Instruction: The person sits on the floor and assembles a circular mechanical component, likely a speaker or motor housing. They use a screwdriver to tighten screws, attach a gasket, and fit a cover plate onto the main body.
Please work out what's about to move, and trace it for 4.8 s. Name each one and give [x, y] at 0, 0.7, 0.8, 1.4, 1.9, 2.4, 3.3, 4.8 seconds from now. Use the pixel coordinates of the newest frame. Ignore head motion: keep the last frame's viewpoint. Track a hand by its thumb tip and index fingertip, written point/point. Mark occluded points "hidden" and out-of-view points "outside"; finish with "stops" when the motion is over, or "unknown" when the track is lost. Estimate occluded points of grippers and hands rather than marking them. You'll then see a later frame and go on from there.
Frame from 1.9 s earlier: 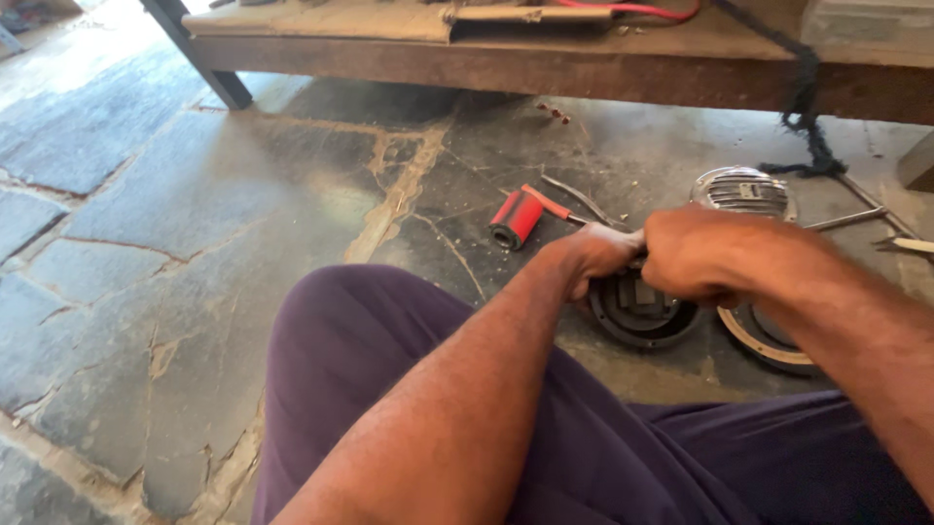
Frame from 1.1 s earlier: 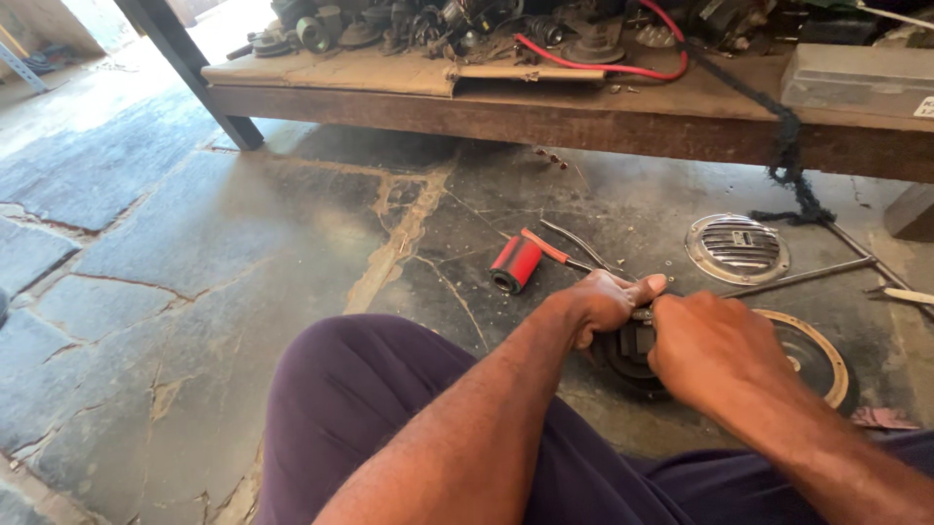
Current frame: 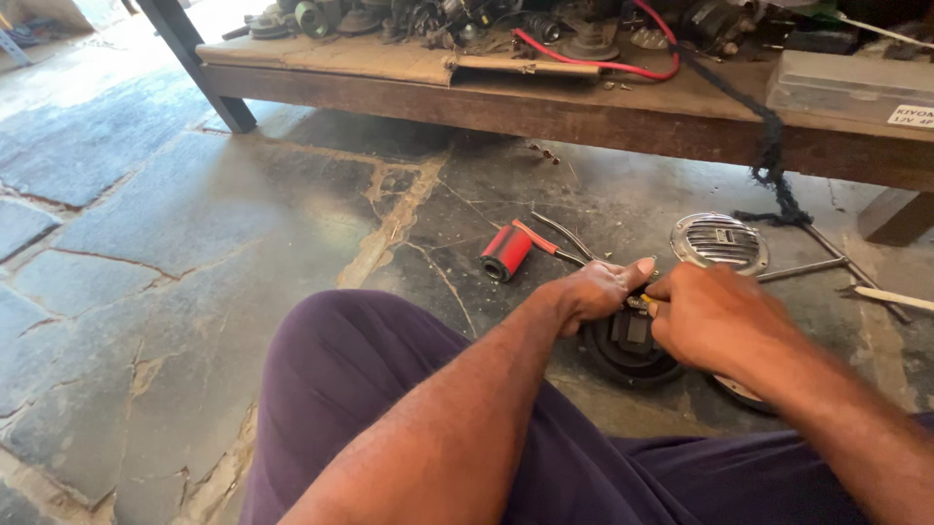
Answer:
green and yellow screwdriver: [649, 302] [663, 307] [665, 308] [652, 408] [625, 388] stops
tan gasket ring: [756, 379] [756, 379] [756, 379] [756, 379] [756, 349] [763, 310] [732, 250] [662, 331]
black diaphragm cover plate: [762, 359] [762, 359] [761, 359] [758, 359] [755, 358] [760, 313] [693, 231] [541, 272]
left hand: [649, 261]/[645, 292] [664, 263]/[659, 293] [656, 267]/[652, 295] [634, 261]/[620, 283] [630, 266]/[598, 282] [653, 240]/[631, 244] [667, 198]/[686, 211] [556, 259]/[504, 240]
right hand: [656, 316]/[647, 296] [674, 338]/[668, 322] [675, 333]/[683, 329] [692, 392]/[700, 384] [726, 386]/[751, 317] [728, 331]/[761, 276] [754, 224]/[748, 229] [672, 295]/[680, 282]

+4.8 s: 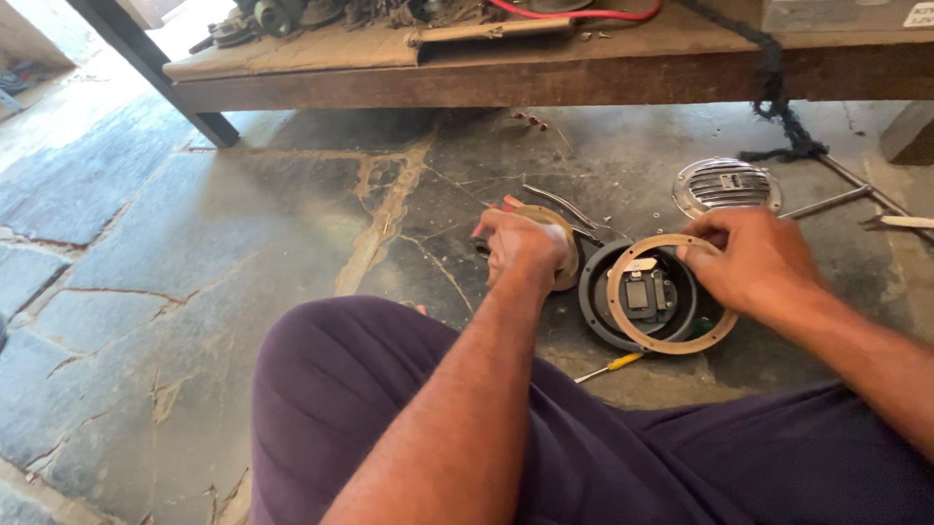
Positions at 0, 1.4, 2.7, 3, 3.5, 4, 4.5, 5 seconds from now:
tan gasket ring: [671, 293] [645, 297] stops
black diaphragm cover plate: [537, 248] [514, 252] [514, 252] [514, 252] [514, 252] [537, 254] [572, 165] [673, 179]
red and black cylinder: [492, 219] [343, 171] stops
left hand: [557, 230]/[502, 217] [595, 282]/[592, 261] [587, 259]/[596, 245] [593, 249]/[591, 240] [530, 222]/[540, 193] [553, 265]/[527, 226] [545, 135]/[542, 143] [643, 139]/[641, 138]
right hand: [683, 251]/[691, 236] [665, 254]/[669, 232] [665, 248]/[671, 238] [665, 237]/[679, 226] [696, 203]/[711, 200] [705, 193]/[720, 183] [685, 192]/[700, 163] [642, 226]/[692, 143]

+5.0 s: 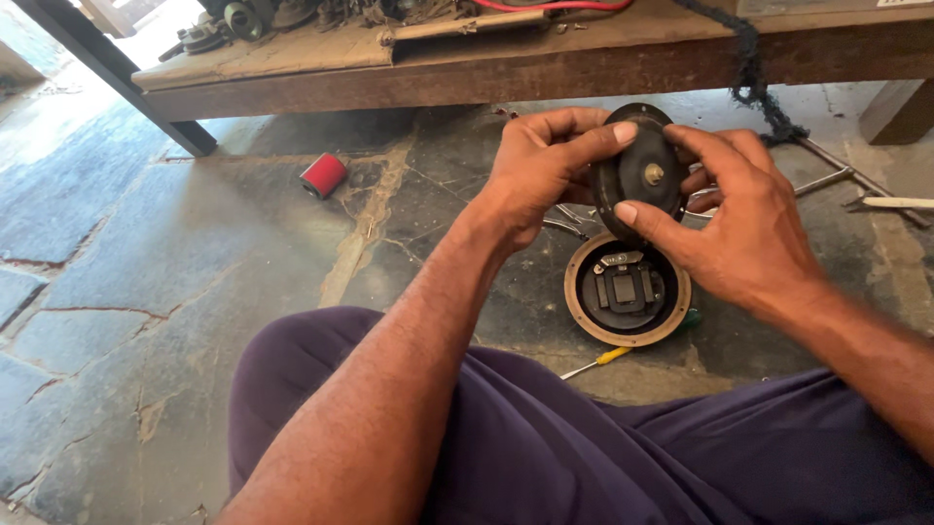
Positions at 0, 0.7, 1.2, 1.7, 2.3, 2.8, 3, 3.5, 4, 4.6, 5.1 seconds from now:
round black horn housing: [626, 289] [626, 289] [626, 289] [626, 289] [626, 289] hidden hidden hidden hidden [609, 298] [610, 291]
black diaphragm cover plate: [645, 174] [789, 71] [648, 214] [626, 251] [633, 267] [613, 288] [614, 290] [614, 291] [615, 292] [615, 287] [620, 274]
left hand: [622, 130]/[622, 129] [556, 133]/[559, 155] [568, 180]/[576, 191] [603, 196]/[608, 198] [592, 192]/[589, 204] [567, 243]/[595, 231] [567, 242]/[594, 232] [571, 247]/[595, 235] [580, 253]/[595, 240] [583, 250]/[597, 242] [585, 243]/[605, 226]
right hand: [626, 218]/[672, 132] [862, 63]/[776, 51] [648, 232]/[663, 171] [622, 281]/[653, 208] [635, 302]/[638, 223] [621, 318]/[615, 239] [618, 321]/[617, 244] [615, 323]/[617, 248] [612, 325]/[611, 250] [615, 349]/[623, 221] [625, 342]/[636, 193]

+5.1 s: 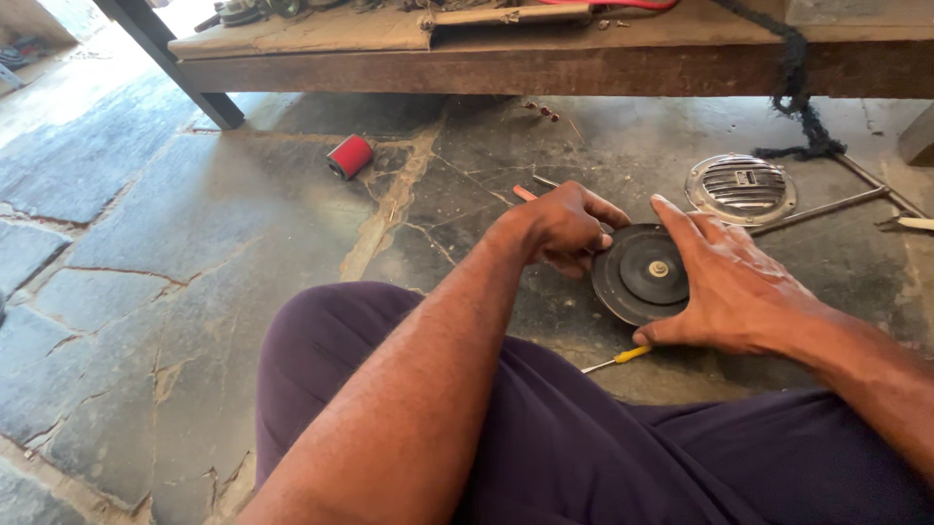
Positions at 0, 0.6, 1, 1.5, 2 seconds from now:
left hand: [606, 243]/[627, 228] [601, 257]/[625, 224] [599, 318]/[623, 220] [601, 316]/[632, 214] [610, 326]/[605, 225]
right hand: [640, 345]/[663, 197] [630, 339]/[664, 205] [639, 327]/[676, 192] [683, 335]/[701, 234] [675, 311]/[693, 234]

